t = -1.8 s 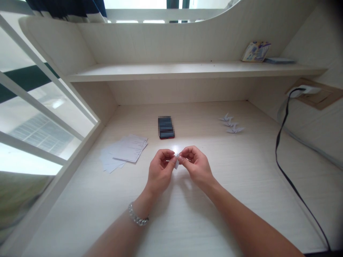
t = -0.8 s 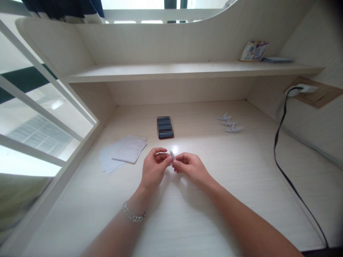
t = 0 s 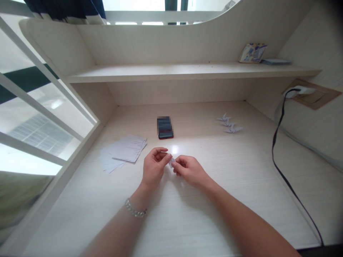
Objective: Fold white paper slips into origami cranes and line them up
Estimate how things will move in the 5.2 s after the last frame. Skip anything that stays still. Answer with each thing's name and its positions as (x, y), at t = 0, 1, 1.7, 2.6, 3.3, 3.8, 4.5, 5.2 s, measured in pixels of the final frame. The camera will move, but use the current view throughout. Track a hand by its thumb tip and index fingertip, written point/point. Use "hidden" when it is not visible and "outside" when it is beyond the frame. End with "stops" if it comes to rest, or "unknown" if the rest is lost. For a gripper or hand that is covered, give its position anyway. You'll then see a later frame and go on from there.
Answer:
white origami crane: (172, 161) (174, 154) (174, 161) (173, 155) (176, 157) (176, 160) (177, 163) (176, 164)
left hand: (171, 156)/(166, 151) (175, 156)/(175, 156) (175, 156)/(174, 158) (173, 154)/(175, 158) (177, 158)/(178, 161) (177, 158)/(178, 164) stops
right hand: (172, 163)/(175, 171) (175, 159)/(173, 162) (173, 163)/(175, 170) (178, 156)/(175, 160) (180, 157)/(178, 155) (179, 158)/(179, 159) (181, 164)/(181, 164) (182, 163)/(179, 164)

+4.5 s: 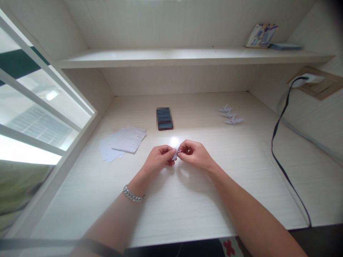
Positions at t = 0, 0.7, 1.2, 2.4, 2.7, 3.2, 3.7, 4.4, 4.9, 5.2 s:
white origami crane: (176, 153) (175, 154) (176, 153) (173, 149) stops
left hand: (177, 151)/(177, 157) (177, 151)/(177, 156) (177, 151)/(178, 154) (174, 147)/(176, 148) (174, 147)/(176, 146) (175, 147)/(175, 145) (176, 147)/(175, 147) (173, 145)/(174, 149) (174, 147)/(175, 148) (175, 148)/(177, 143)
right hand: (180, 154)/(180, 154) (181, 153)/(178, 154) (181, 151)/(178, 153) (179, 150)/(174, 150) (178, 149)/(175, 148) (178, 149)/(175, 149) (178, 149)/(176, 150) (178, 148)/(174, 151) (176, 150)/(175, 151) (178, 148)/(177, 151)

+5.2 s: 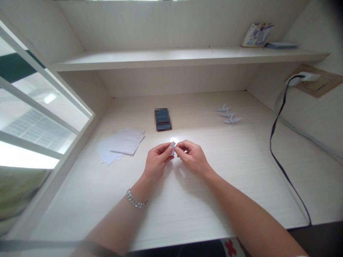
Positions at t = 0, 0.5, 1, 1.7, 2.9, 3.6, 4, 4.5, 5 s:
left hand: (173, 148)/(175, 144) (173, 149)/(170, 147) (175, 150)/(172, 150) (174, 148)/(174, 151) (167, 145)/(163, 141) (172, 150)/(172, 148) (173, 151)/(172, 149) (174, 153)/(173, 158) (174, 150)/(173, 158)
right hand: (177, 149)/(176, 152) (177, 147)/(175, 150) (177, 147)/(174, 148) (178, 147)/(174, 149) (182, 141)/(180, 143) (177, 148)/(176, 149) (177, 149)/(177, 154) (177, 153)/(178, 159) (176, 151)/(178, 157)

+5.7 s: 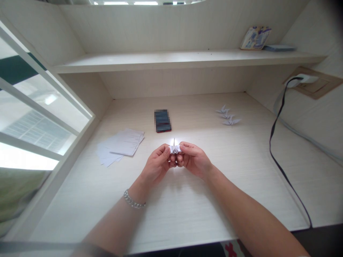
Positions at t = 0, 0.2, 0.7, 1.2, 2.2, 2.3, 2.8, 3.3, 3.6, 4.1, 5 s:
white origami crane: (175, 148) (174, 148) (175, 152) (175, 150) (173, 148) (174, 149) (174, 147) (176, 147) (177, 147) (176, 147) (180, 143)
left hand: (170, 148)/(172, 157) (170, 148)/(172, 156) (173, 151)/(172, 157) (171, 149)/(172, 157) (168, 147)/(169, 154) (168, 147)/(169, 154) (171, 148)/(171, 154) (170, 147)/(171, 154) (167, 146)/(167, 154) (166, 145)/(165, 154) (163, 143)/(163, 151)
right hand: (181, 147)/(182, 153) (181, 147)/(182, 154) (178, 150)/(181, 156) (180, 149)/(181, 155) (182, 143)/(184, 152) (184, 143)/(186, 152) (195, 134)/(189, 150) (182, 142)/(182, 151) (183, 142)/(183, 150) (183, 141)/(184, 150) (185, 140)/(185, 146)

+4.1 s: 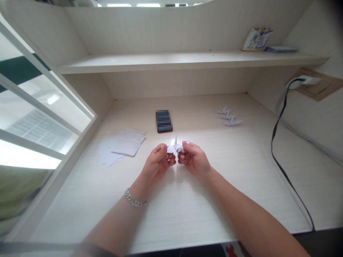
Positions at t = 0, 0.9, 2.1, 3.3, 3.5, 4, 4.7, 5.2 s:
white origami crane: (177, 148) (181, 144) (172, 141) (177, 142) (181, 139) (209, 129) (236, 128) (235, 128)
left hand: (167, 146)/(167, 154) (165, 144)/(164, 151) (166, 144)/(166, 150) (172, 147)/(173, 152) (171, 147)/(172, 152) (175, 151)/(175, 156) (178, 155)/(176, 159) (178, 156)/(176, 159)
right hand: (184, 142)/(185, 151) (186, 140)/(186, 147) (191, 138)/(188, 145) (184, 144)/(183, 146) (187, 142)/(186, 143) (214, 131)/(212, 133) (240, 131)/(239, 131) (239, 132)/(239, 131)

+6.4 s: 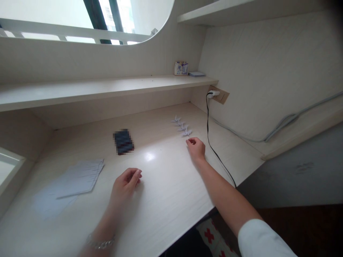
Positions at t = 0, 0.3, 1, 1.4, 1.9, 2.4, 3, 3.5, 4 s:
white paper slip: (80, 180) (80, 180) (82, 181) (83, 179) (118, 178) (143, 174) (142, 182) (143, 177) (141, 177)
left hand: (141, 173)/(140, 174) (134, 169)/(135, 170) (80, 184)/(64, 187) (80, 183)/(64, 185) (108, 177)/(110, 179) (130, 194)/(132, 177) (134, 196)/(141, 190) (133, 183)/(136, 181) (133, 180)/(129, 175)
right hand: (188, 141)/(188, 141) (164, 153)/(163, 154) (138, 160)/(139, 162) (138, 161)/(139, 163) (136, 164)/(135, 166) (152, 167)/(154, 164) (156, 197)/(149, 181) (153, 174)/(152, 175) (151, 171)/(153, 167)

